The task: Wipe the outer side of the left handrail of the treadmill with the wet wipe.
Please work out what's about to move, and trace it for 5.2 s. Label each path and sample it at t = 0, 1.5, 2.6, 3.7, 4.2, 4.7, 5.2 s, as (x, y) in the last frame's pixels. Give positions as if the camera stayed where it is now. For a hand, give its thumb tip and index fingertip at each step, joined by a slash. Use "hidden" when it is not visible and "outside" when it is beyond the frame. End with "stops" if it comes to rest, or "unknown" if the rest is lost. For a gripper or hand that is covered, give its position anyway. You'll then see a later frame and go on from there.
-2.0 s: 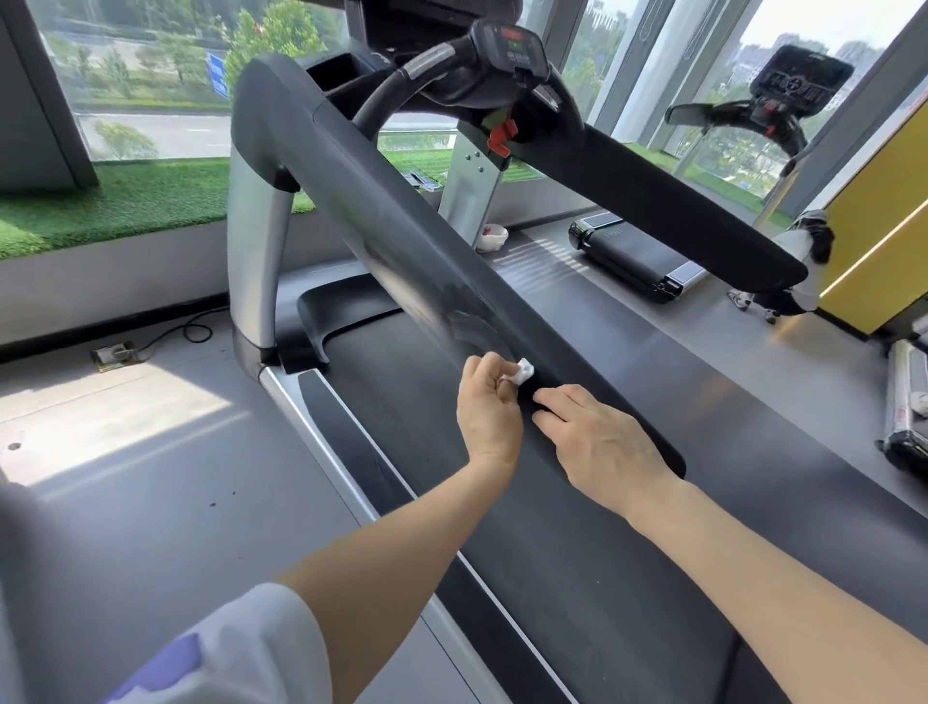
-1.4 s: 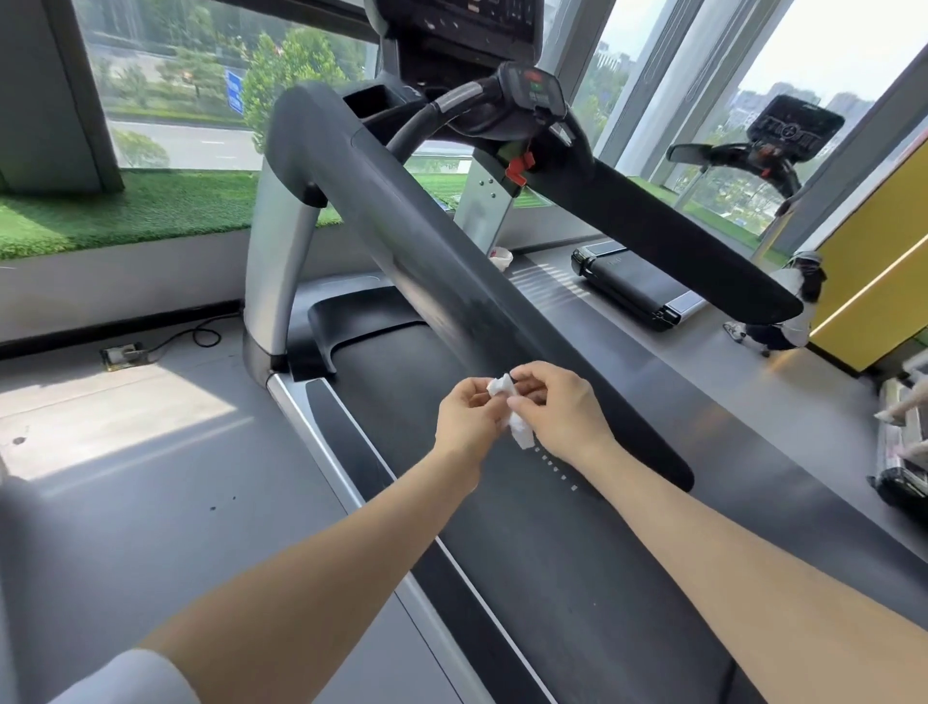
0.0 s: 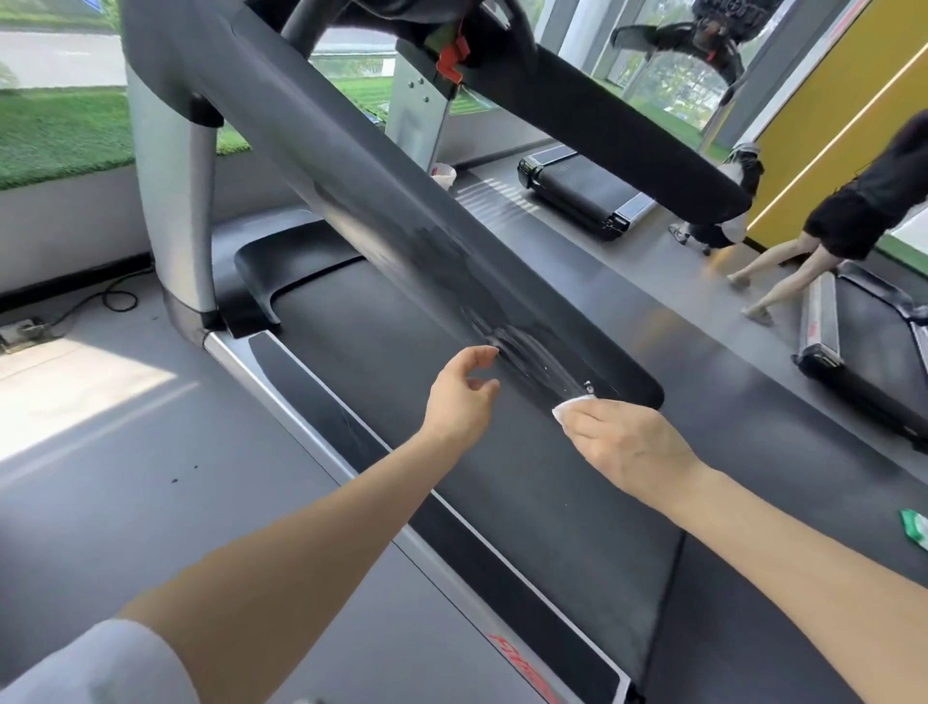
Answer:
crumpled white wet wipe: (568, 406) (572, 388) (513, 358) (463, 309) (566, 417) (516, 350) (589, 409)
left hand: (487, 378)/(496, 350) (490, 383)/(523, 339) (471, 380)/(504, 339) (419, 350)/(449, 308) (493, 396)/(523, 353) (466, 388)/(495, 341) (506, 409)/(539, 365)
right hand: (594, 407)/(578, 416) (585, 399)/(564, 384) (516, 369)/(503, 365) (469, 333)/(459, 341) (584, 439)/(565, 437) (551, 378)/(533, 378) (611, 433)/(581, 427)

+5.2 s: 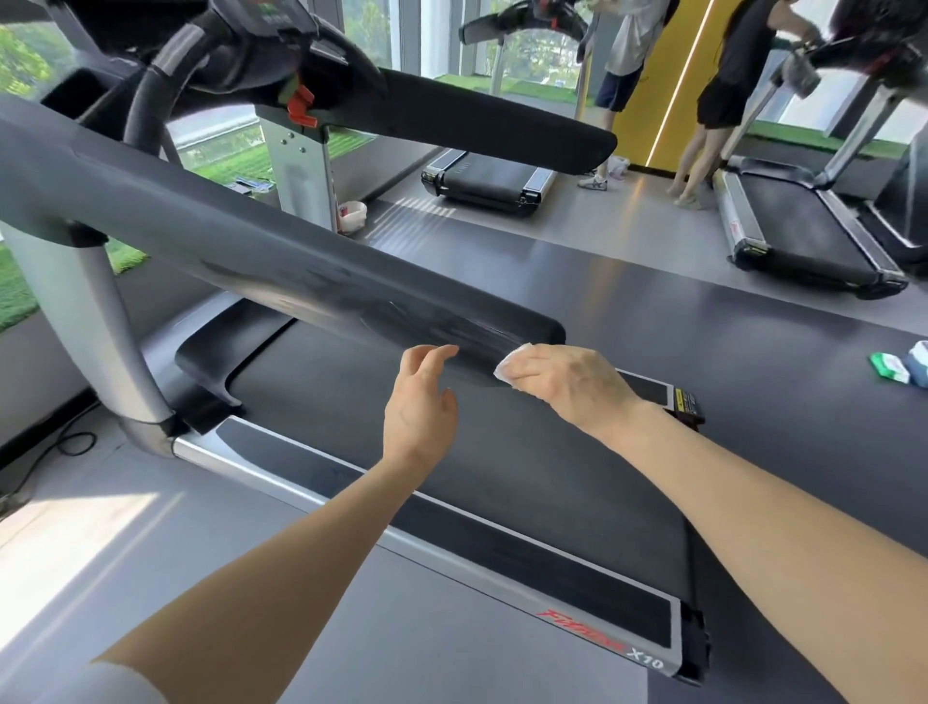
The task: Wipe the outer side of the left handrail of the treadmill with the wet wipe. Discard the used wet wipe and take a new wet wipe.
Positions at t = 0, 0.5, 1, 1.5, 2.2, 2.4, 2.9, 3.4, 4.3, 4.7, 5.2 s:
crumpled white wet wipe: (508, 364) (467, 390) (365, 326) (442, 359) (358, 334) (382, 341) (447, 362) (520, 385) outside outside outside
left hand: (437, 393)/(451, 344) (447, 397)/(455, 387) (364, 353)/(363, 344) (390, 377)/(392, 358) (344, 399)/(345, 377) (346, 405)/(348, 383) (438, 400)/(437, 380) (478, 424)/(471, 400) (903, 370)/(890, 360) outside outside
right hand: (533, 377)/(507, 382) (489, 379)/(456, 381) (389, 313)/(379, 324) (446, 333)/(462, 356) (395, 333)/(387, 347) (400, 351)/(398, 366) (522, 373)/(530, 395) (554, 372)/(555, 392) outside outside outside

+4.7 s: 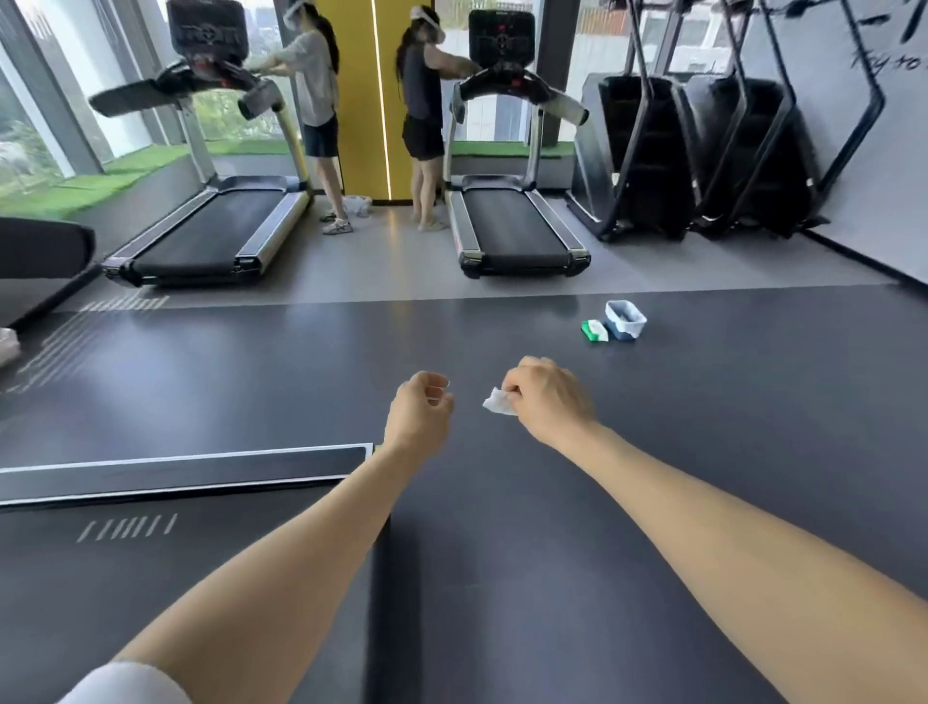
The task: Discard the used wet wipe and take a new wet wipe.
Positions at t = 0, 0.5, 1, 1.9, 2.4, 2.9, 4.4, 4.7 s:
crumpled white wet wipe: (499, 402) (509, 240) (416, 203) (207, 171) (83, 160) outside hidden hidden
left hand: (444, 391)/(445, 381) (471, 243)/(469, 240) (386, 213)/(382, 212) (190, 180)/(185, 181) (77, 172)/(69, 173) outside outside outside
right hand: (516, 383)/(508, 388) (511, 227)/(514, 235) (417, 193)/(421, 201) (203, 164)/(210, 170) (84, 153)/(85, 158) outside outside outside

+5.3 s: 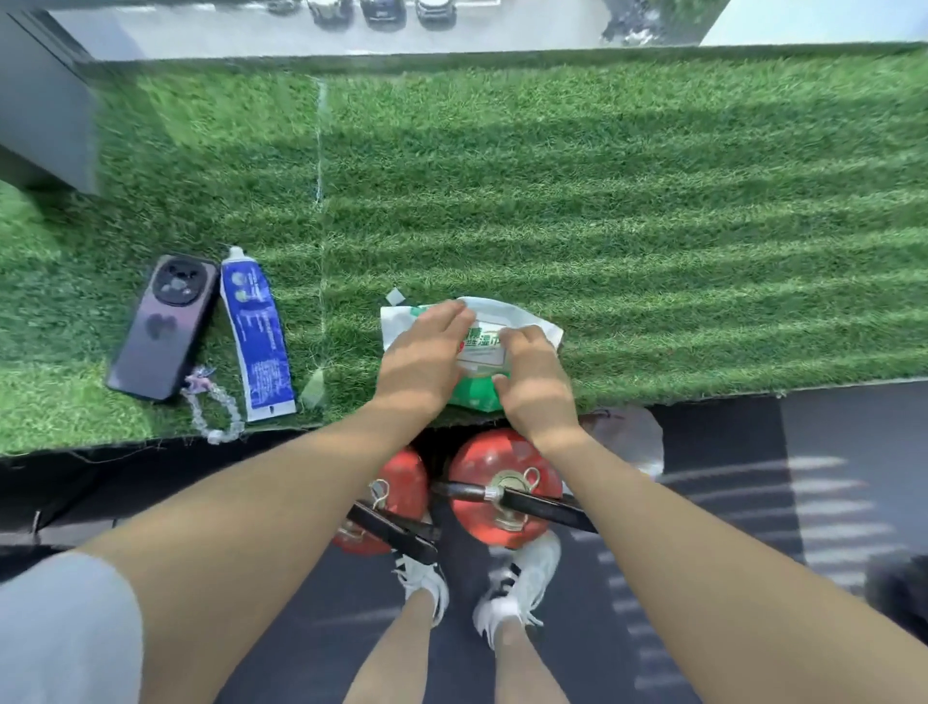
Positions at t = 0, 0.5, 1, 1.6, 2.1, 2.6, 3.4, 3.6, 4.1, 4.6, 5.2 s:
green and white wet wipe pack: (473, 350) (462, 355) (454, 371) (451, 380) (460, 377) (467, 372) (467, 371) (466, 369) (470, 361) stops
white wet wipe sheet: hidden hidden hidden hidden (458, 350) (476, 350) (484, 341) (491, 341) (491, 338) (493, 334) (507, 348)
left hand: (461, 361)/(471, 301) (470, 281)/(456, 295) (407, 308)/(407, 293) (428, 388)/(429, 353) (442, 360)/(438, 349) (457, 353)/(454, 337) (439, 356)/(444, 343) (462, 384)/(472, 370) (455, 399)/(462, 383) (452, 400)/(458, 372) (502, 373)/(475, 330)
right hand: (503, 372)/(502, 330) (495, 337)/(516, 298) (458, 357)/(457, 357) (458, 353)/(454, 359) (461, 334)/(457, 347) (491, 332)/(483, 342) (524, 324)/(509, 329) (517, 328)/(505, 334) (515, 313)/(511, 329) (510, 319)/(529, 342) (524, 359)/(551, 360)

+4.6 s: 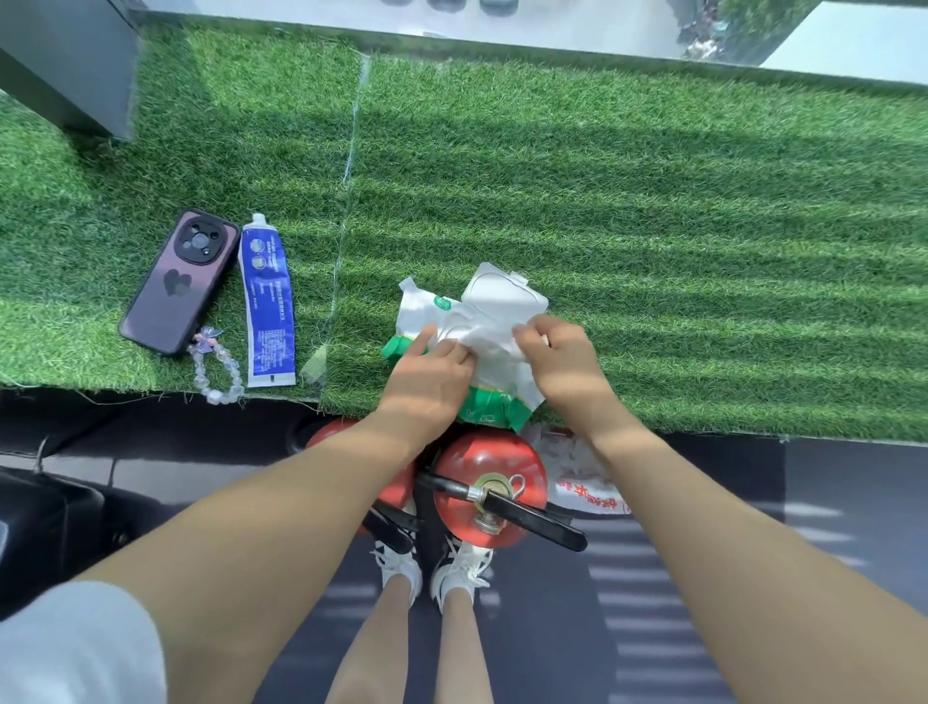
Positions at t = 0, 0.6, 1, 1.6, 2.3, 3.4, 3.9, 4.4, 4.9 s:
white wet wipe sheet: (497, 337) (509, 353) (530, 353) (538, 345) (543, 343) hidden (462, 378) (478, 364) hidden
left hand: (449, 396)/(459, 368) (502, 377)/(482, 329) (472, 345)/(475, 338) (466, 347)/(472, 340) (443, 351)/(467, 341) (453, 350)/(464, 335) (415, 329)/(432, 301) (439, 335)/(430, 343) (440, 330)/(428, 337)
right hand: (517, 325)/(533, 351) (525, 366)/(551, 372) (551, 372)/(571, 368) (574, 358)/(575, 339) (600, 351)/(589, 333) (584, 355)/(577, 334) (483, 351)/(485, 343) (475, 361)/(457, 341) (477, 337)/(463, 324)

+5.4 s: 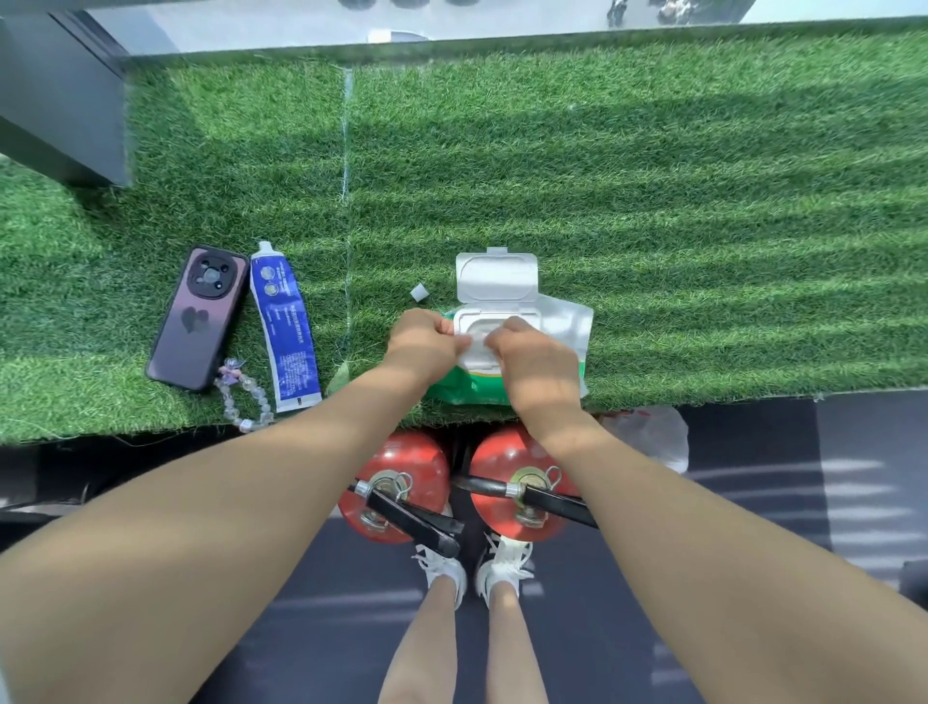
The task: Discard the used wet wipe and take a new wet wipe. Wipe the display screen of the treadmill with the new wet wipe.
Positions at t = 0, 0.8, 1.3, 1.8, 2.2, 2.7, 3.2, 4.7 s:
left hand: (468, 340)/(458, 345) (485, 392)/(498, 335) (512, 309)/(512, 318) unknown
right hand: (506, 348)/(497, 346) (570, 369)/(536, 330) (561, 289)/(540, 287) unknown

